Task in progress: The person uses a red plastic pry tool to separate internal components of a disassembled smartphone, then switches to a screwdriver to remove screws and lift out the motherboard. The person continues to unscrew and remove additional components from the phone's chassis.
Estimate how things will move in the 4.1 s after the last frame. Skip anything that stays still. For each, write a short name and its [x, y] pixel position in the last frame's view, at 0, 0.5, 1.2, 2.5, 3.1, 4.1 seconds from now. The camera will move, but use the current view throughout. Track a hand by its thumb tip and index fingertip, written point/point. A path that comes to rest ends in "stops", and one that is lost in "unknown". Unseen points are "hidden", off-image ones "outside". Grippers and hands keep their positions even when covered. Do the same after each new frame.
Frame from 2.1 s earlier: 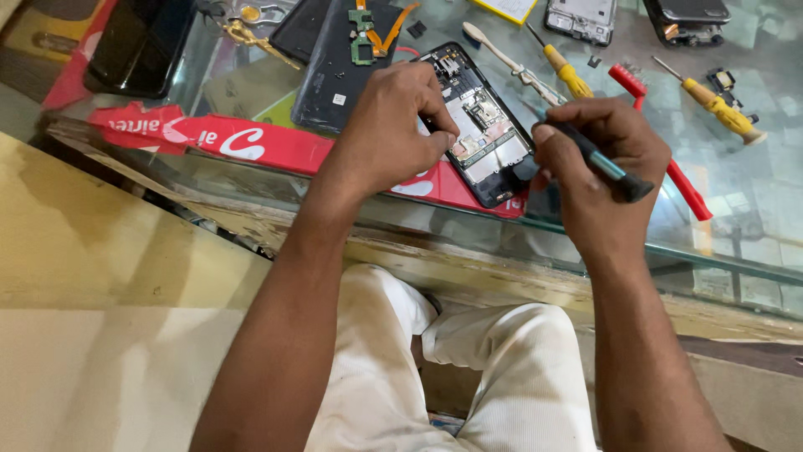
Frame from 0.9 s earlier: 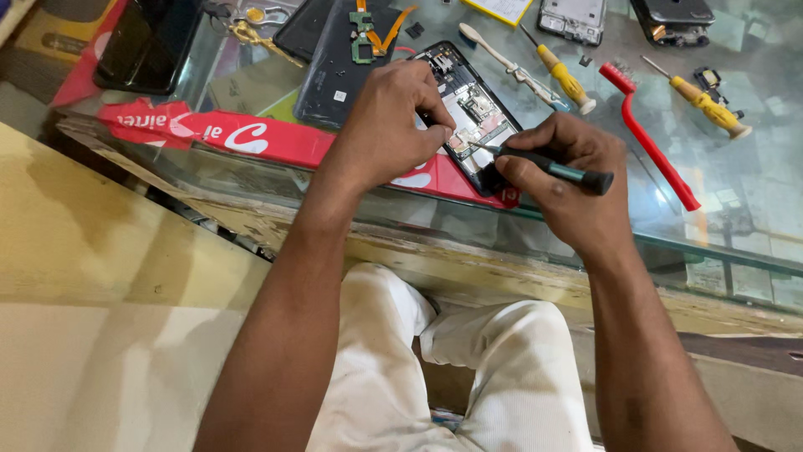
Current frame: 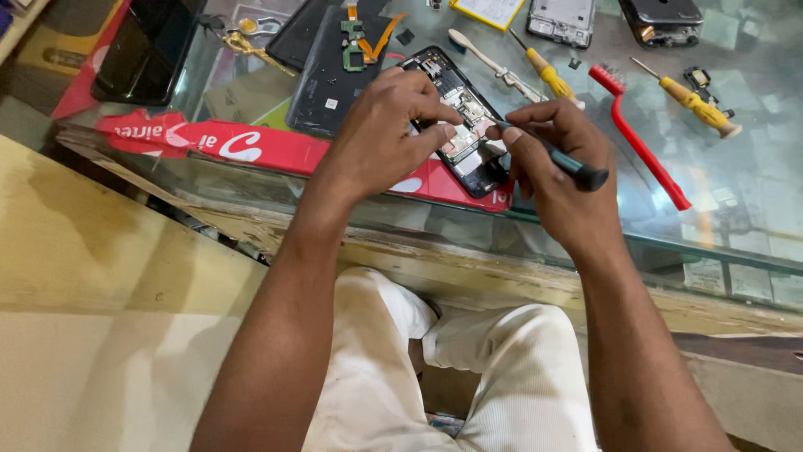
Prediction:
black and teal precision screwdriver: [555, 154] [532, 157] [570, 140] [600, 136] [596, 140] [571, 157]
U-shaped phone motherboard: [469, 129] [459, 124] [487, 120] [508, 122] [503, 123] [509, 135]
left hand: [454, 133]/[458, 120] [452, 124]/[442, 123] [467, 136]/[470, 114] [500, 121]/[484, 61] [492, 133]/[485, 86] [478, 135]/[484, 112]
right hand: [515, 134]/[517, 126] [496, 137]/[492, 129] [502, 140]/[543, 111] [528, 125]/[562, 113] [520, 134]/[553, 113] [521, 144]/[525, 127]

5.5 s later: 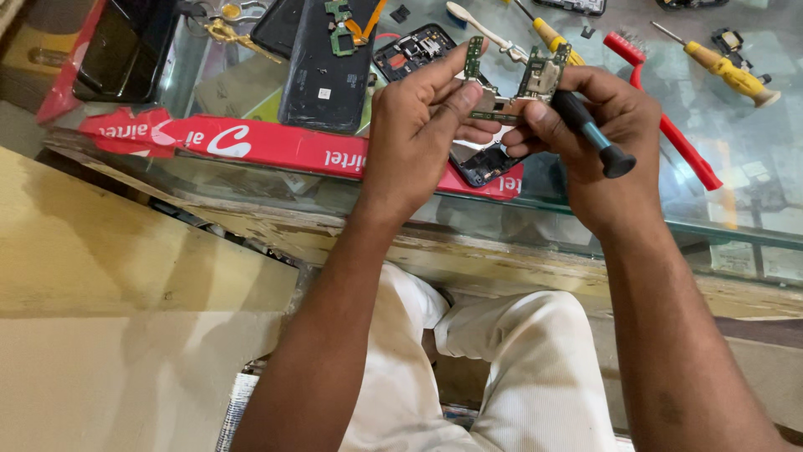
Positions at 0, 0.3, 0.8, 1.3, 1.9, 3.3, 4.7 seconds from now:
black and teal precision screwdriver: [583, 122] [575, 121] [575, 116] [582, 121] [577, 123] [587, 124] [614, 134]
U-shaped phone motherboard: [509, 100] [506, 107] [502, 110] [503, 114] [501, 113] [500, 110] [491, 93]
left hand: [476, 85]/[479, 35] [489, 114]/[481, 55] [483, 119]/[479, 51] [478, 124]/[482, 53] [472, 125]/[468, 52] [476, 87]/[476, 43] [465, 101]/[471, 44]
right hand: [529, 101]/[532, 100] [527, 108]/[525, 97] [527, 106]/[527, 104] [524, 105]/[526, 103] [525, 106]/[527, 98] [520, 113]/[518, 95] [555, 127]/[555, 108]

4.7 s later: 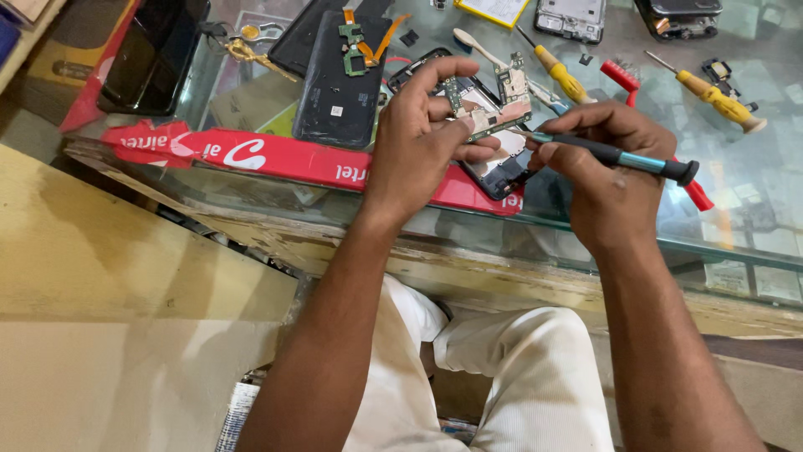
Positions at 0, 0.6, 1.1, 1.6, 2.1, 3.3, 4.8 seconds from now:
black and teal precision screwdriver: [611, 154] [586, 129] [577, 137] [587, 127] [577, 130] [582, 121] [586, 116]
U-shaped phone motherboard: [493, 113] [495, 114] [494, 113] [493, 101] [484, 93] stops
left hand: [468, 120]/[475, 66] [468, 125]/[479, 72] [467, 131]/[476, 76] [466, 126]/[460, 92] [473, 127]/[456, 93] [486, 138]/[484, 91] [485, 139]/[485, 94]
right hand: [554, 147]/[554, 128] [523, 129]/[531, 124] [519, 132]/[530, 128] [522, 122]/[535, 114] [540, 124]/[539, 117] [541, 120]/[546, 115] [547, 108]/[552, 105]

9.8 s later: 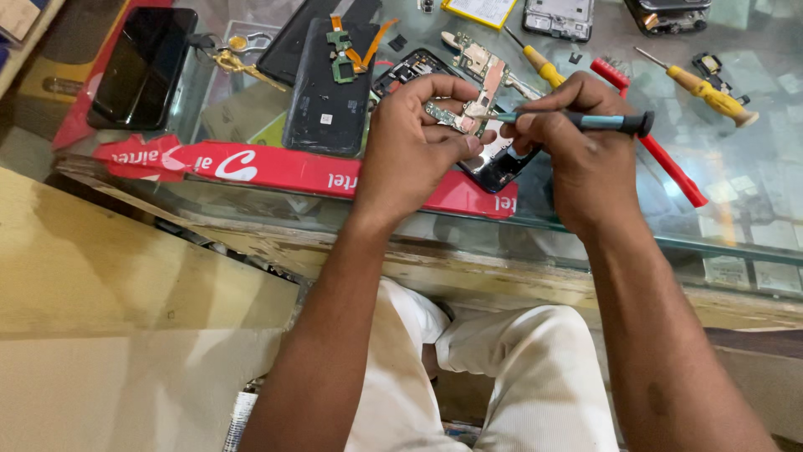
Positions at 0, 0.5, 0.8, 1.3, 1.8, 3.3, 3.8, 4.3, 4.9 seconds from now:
black and teal precision screwdriver: [572, 121] [578, 116] [579, 116] [575, 120] [578, 119] [583, 122] [584, 120] [581, 123] [589, 117]

